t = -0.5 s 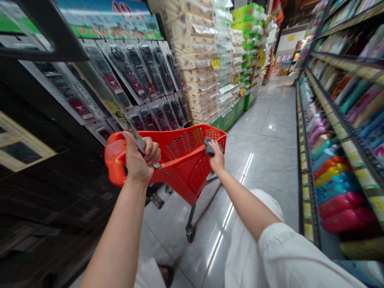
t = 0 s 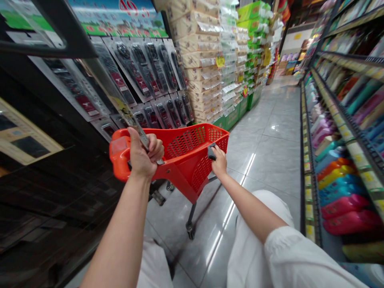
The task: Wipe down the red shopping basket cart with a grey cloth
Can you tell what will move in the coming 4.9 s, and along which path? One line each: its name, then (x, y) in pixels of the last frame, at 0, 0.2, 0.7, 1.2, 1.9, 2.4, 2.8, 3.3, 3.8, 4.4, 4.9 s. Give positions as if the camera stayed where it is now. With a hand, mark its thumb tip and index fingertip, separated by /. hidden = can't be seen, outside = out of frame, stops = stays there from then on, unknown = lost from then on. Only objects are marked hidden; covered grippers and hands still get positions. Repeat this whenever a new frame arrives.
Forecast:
grey cloth: (212, 152) (198, 160) (186, 169) (217, 144) (220, 151) (217, 154) (216, 157) (213, 161) (206, 168) (198, 174) (196, 178)
left hand: (131, 124)/(150, 152) (133, 123)/(151, 151) (133, 123)/(151, 151) (134, 123)/(150, 151) (130, 126)/(151, 154) (123, 124)/(148, 155) (124, 127)/(149, 155) (128, 126)/(150, 153) (134, 123)/(151, 150) stops
right hand: (215, 160)/(209, 148) (203, 168)/(195, 154) (194, 171)/(182, 162) (214, 153)/(216, 143) (217, 154)/(218, 148) unknown

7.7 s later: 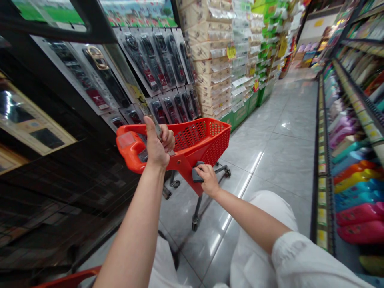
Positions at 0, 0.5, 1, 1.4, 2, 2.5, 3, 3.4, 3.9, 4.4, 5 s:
red shopping basket cart: (187, 152) (186, 150) (182, 154) (177, 158) (176, 156) (181, 157) (182, 156) (182, 156) (181, 157) stops
grey cloth: (197, 173) (202, 161) (196, 149) (192, 155) (180, 170) (182, 175) (201, 180) (210, 183) (210, 183) (194, 190) (187, 180)
left hand: (146, 115)/(163, 142) (148, 114)/(164, 140) (143, 115)/(162, 141) (134, 120)/(155, 146) (136, 119)/(156, 145) (137, 119)/(158, 144) (140, 117)/(159, 144) (140, 115)/(159, 143) (141, 115)/(159, 143) (139, 117)/(157, 144) (136, 119)/(158, 144)
right hand: (201, 176)/(191, 169) (208, 167)/(198, 158) (194, 155)/(188, 144) (190, 163)/(182, 149) (174, 181)/(181, 163) (176, 187)/(181, 166) unknown

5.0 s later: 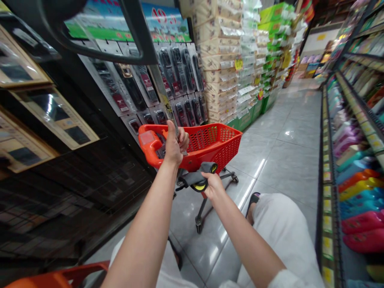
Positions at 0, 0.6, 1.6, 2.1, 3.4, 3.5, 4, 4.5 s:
red shopping basket cart: (198, 152) (199, 151) (195, 160) (192, 162) (185, 168) (184, 167) (189, 165) (187, 162)
grey cloth: (198, 177) (187, 158) (178, 155) (163, 132) (66, 28) (80, 42) (167, 136) (200, 157)
left hand: (168, 118)/(180, 141) (167, 118)/(186, 128) (149, 124)/(178, 122) (148, 128)/(175, 124) (146, 129)/(181, 128) (145, 129)/(180, 129) (149, 131)/(177, 126) (157, 133)/(167, 139)
right hand: (198, 172)/(201, 169) (192, 173)/(182, 154) (182, 156)/(170, 146) (170, 136)/(152, 121) (39, 72)/(20, 74) (69, 89)/(55, 93) (173, 145)/(156, 142) (204, 170)/(191, 155)

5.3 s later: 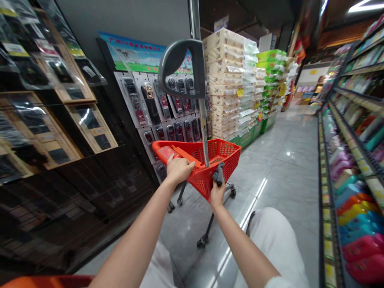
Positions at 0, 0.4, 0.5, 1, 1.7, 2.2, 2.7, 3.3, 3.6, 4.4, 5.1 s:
red shopping basket cart: (201, 166) (203, 162) (203, 160) (199, 162) (201, 161) (204, 161) (207, 161) (216, 157) (216, 156) stops
grey cloth: (219, 174) (224, 174) (225, 174) (231, 167) (227, 168) (225, 166) (245, 154) (236, 165) (232, 173) (233, 173) (226, 191)
left hand: (195, 163)/(192, 175) (209, 160)/(207, 171) (212, 160)/(211, 171) (190, 147)/(188, 151) (199, 146)/(195, 154) (205, 147)/(203, 153) (203, 147)/(201, 152) (227, 153)/(222, 153) (229, 153)/(222, 153) (229, 154)/(222, 154) (227, 157)/(220, 157)

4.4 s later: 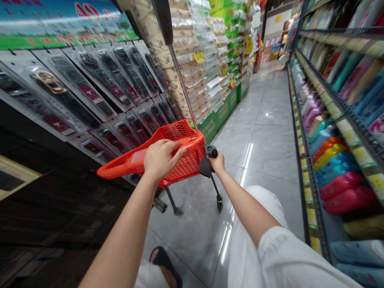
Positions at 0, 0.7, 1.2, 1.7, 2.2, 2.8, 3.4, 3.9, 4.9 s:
red shopping basket cart: (168, 156) (168, 153) (167, 155) (169, 155) (171, 157) (182, 158) (189, 156) (192, 155) (190, 153)
grey cloth: (208, 160) (209, 178) (206, 158) (206, 151) (211, 154) (216, 153) (213, 151) (209, 158) (202, 171)
left hand: (186, 148)/(181, 148) (183, 153)/(179, 153) (188, 147)/(183, 147) (190, 148)/(184, 149) (198, 147)/(199, 143) (177, 169)/(169, 147) (187, 163)/(183, 139) (188, 162)/(186, 137) (198, 159)/(201, 140)
right hand: (207, 157)/(208, 153) (208, 170)/(209, 170) (208, 152)/(209, 150) (205, 148)/(207, 144) (212, 150)/(213, 145) (215, 145)/(217, 143) (209, 149)/(211, 142) unknown

